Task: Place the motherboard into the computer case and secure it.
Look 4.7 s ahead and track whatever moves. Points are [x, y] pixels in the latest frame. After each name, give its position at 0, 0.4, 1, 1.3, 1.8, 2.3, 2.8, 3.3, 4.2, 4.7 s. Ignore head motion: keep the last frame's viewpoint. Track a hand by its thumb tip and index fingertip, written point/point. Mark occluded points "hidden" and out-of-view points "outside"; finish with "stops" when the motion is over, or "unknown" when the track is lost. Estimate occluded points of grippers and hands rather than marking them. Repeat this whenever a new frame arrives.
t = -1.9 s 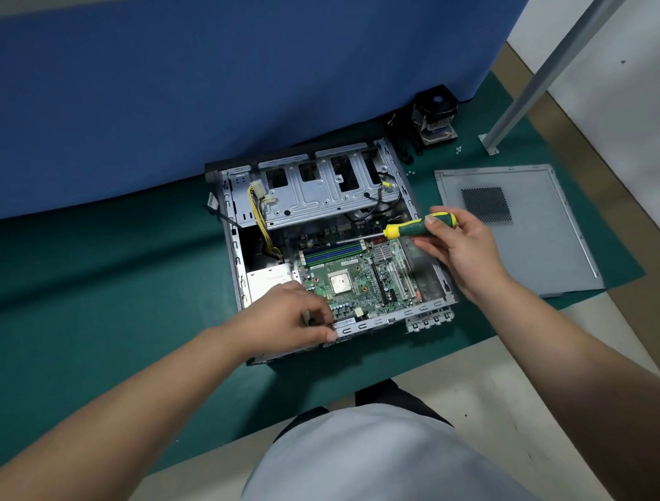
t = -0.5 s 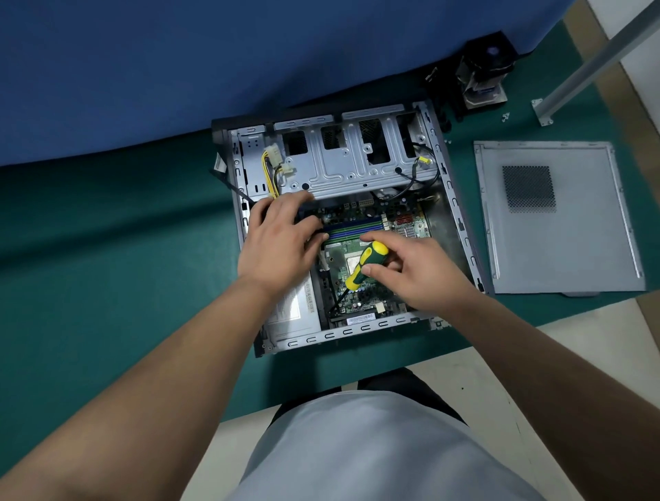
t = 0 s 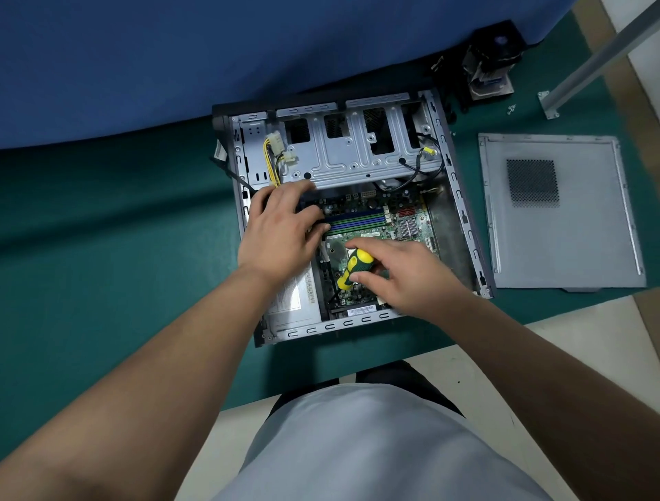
yellow and green screwdriver: [352, 272] [343, 283] [341, 279] [341, 296] [335, 305] [341, 300] [335, 299] [339, 301] [482, 177] [489, 123]
left hand: [322, 224]/[314, 224] [323, 224]/[314, 223] [332, 301]/[327, 270] [338, 307]/[334, 276] [344, 321]/[338, 280] [345, 319]/[344, 278] [339, 315]/[338, 283] [336, 317]/[334, 295] [441, 150]/[450, 145] [399, 112]/[394, 81]
right hand: [353, 271]/[346, 238] [346, 290]/[331, 259] [309, 299]/[345, 262] [333, 311]/[324, 274] [326, 322]/[323, 279] [336, 304]/[335, 273] [323, 301]/[324, 267] [318, 305]/[334, 276] [466, 197]/[478, 199] [476, 134]/[477, 136]

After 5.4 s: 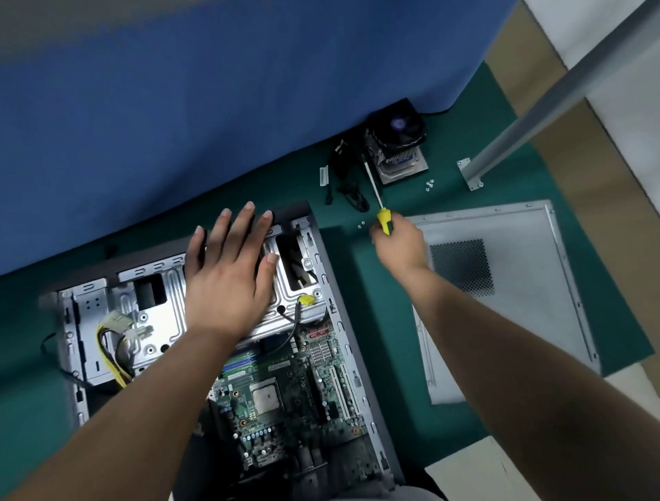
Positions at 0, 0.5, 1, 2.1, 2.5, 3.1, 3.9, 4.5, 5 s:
yellow and green screwdriver: [384, 216] [346, 343] [320, 446] [324, 399] [321, 404] [306, 433] [351, 406] [351, 464] [351, 469]
small metal screw: hidden [303, 364] [273, 466] [209, 409] [213, 406] [208, 431] hidden hidden hidden
left hand: [268, 255]/[261, 217] [301, 358]/[311, 352] [270, 474]/[279, 449] [218, 416]/[217, 404] [220, 413]/[225, 397] [221, 409]/[230, 409] [195, 414]/[208, 395] [191, 410]/[191, 358] [187, 412]/[190, 358]
right hand: [381, 229]/[377, 231] [300, 367]/[312, 351] [268, 474]/[281, 457] [355, 407]/[363, 378] [353, 412]/[363, 383] [337, 434]/[343, 405] [379, 404]/[390, 373] [354, 473]/[350, 420] [355, 481]/[351, 437]

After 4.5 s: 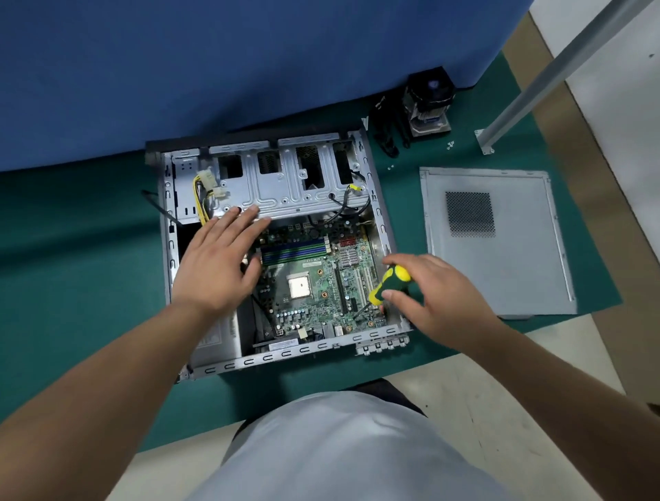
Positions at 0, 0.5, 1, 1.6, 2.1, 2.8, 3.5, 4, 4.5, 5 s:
yellow and green screwdriver: [384, 289] [379, 306] [378, 311] [374, 313] [379, 313] [394, 294] [390, 265] [391, 262] [382, 267] [381, 270]
small metal screw: hidden hidden hidden hidden hidden hidden [328, 276] [318, 266] [309, 267] [306, 273]
left hand: [256, 253]/[261, 214] [253, 254]/[261, 214] [251, 255]/[261, 215] [253, 255]/[261, 216] [288, 267]/[292, 247] [335, 305]/[338, 303] [321, 282]/[326, 277] [309, 275]/[318, 269] [300, 273]/[308, 269] [298, 277]/[307, 276]
right hand: [387, 291]/[385, 261] [382, 310]/[380, 286] [383, 317]/[380, 294] [373, 323]/[379, 300] [380, 322]/[382, 297] [403, 302]/[405, 278] [410, 267]/[421, 244] [419, 260]/[431, 243] [409, 268]/[419, 248] [405, 276]/[413, 254]

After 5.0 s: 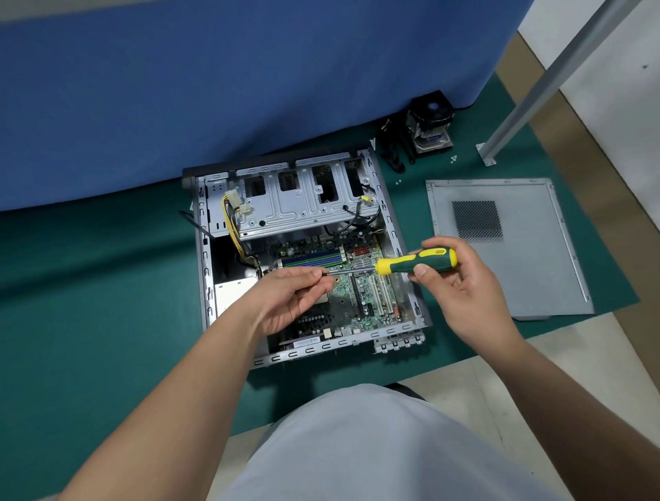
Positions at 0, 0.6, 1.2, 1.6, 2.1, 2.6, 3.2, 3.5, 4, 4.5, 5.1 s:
yellow and green screwdriver: [393, 264] [412, 255] [395, 297] [395, 304] [392, 305] [381, 308] [376, 315] [380, 314] [381, 316] stops
left hand: [318, 279]/[326, 278] [307, 260]/[314, 261] [275, 262]/[273, 227] [270, 263]/[272, 228] [270, 262]/[272, 226] [268, 264]/[272, 227] stops
right hand: [416, 269]/[421, 247] [436, 253]/[445, 231] [398, 300]/[395, 277] [398, 312]/[394, 290] [394, 316]/[392, 293] [376, 306]/[371, 296] [364, 299]/[380, 295] [376, 303]/[381, 299] [366, 304]/[391, 302] [372, 326]/[373, 305] [377, 309]/[391, 305]

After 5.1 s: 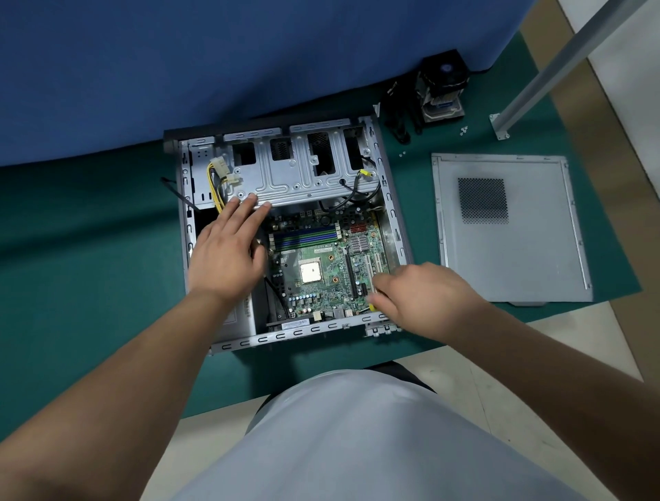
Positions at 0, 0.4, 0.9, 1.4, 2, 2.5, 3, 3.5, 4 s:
yellow and green screwdriver: [373, 305] [375, 304] [373, 304] [377, 298] [381, 289] [408, 217] [443, 142] [408, 145] [431, 132]
left hand: [257, 244]/[260, 202] [256, 245]/[260, 202] [256, 245]/[261, 202] [256, 244]/[261, 202] [269, 246]/[268, 209] [405, 183]/[412, 195] [332, 148]/[328, 120] [329, 151]/[327, 121] [342, 151]/[339, 132]
right hand: [370, 294]/[385, 290] [369, 294]/[389, 291] [358, 292]/[387, 289] [374, 304]/[377, 287] [384, 276]/[383, 267] [408, 245]/[411, 231] [428, 152]/[430, 157] [406, 151]/[406, 153] [401, 157]/[401, 156]

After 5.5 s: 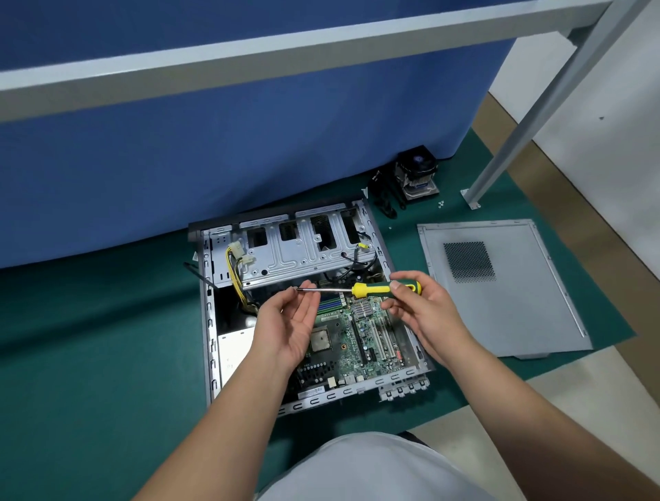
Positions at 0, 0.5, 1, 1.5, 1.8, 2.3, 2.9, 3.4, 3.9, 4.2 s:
yellow and green screwdriver: [366, 289] [365, 290] [364, 294] [370, 289] [388, 277] [404, 295] [407, 332] [405, 340] stops
small metal screw: [297, 289] [297, 290] [300, 298] [308, 293] [324, 284] [359, 327] hidden hidden hidden hidden
left hand: [300, 292]/[302, 289] [299, 293]/[304, 291] [301, 301]/[302, 299] [309, 294]/[316, 297] [305, 300]/[316, 306] [286, 310]/[280, 276] [277, 311]/[279, 276] stops
right hand: [390, 288]/[390, 279] [389, 290]/[387, 279] [387, 294]/[386, 280] [398, 281]/[402, 276] [418, 269]/[419, 267] [415, 284]/[416, 269] [403, 339]/[396, 322] [400, 349]/[395, 329] stops

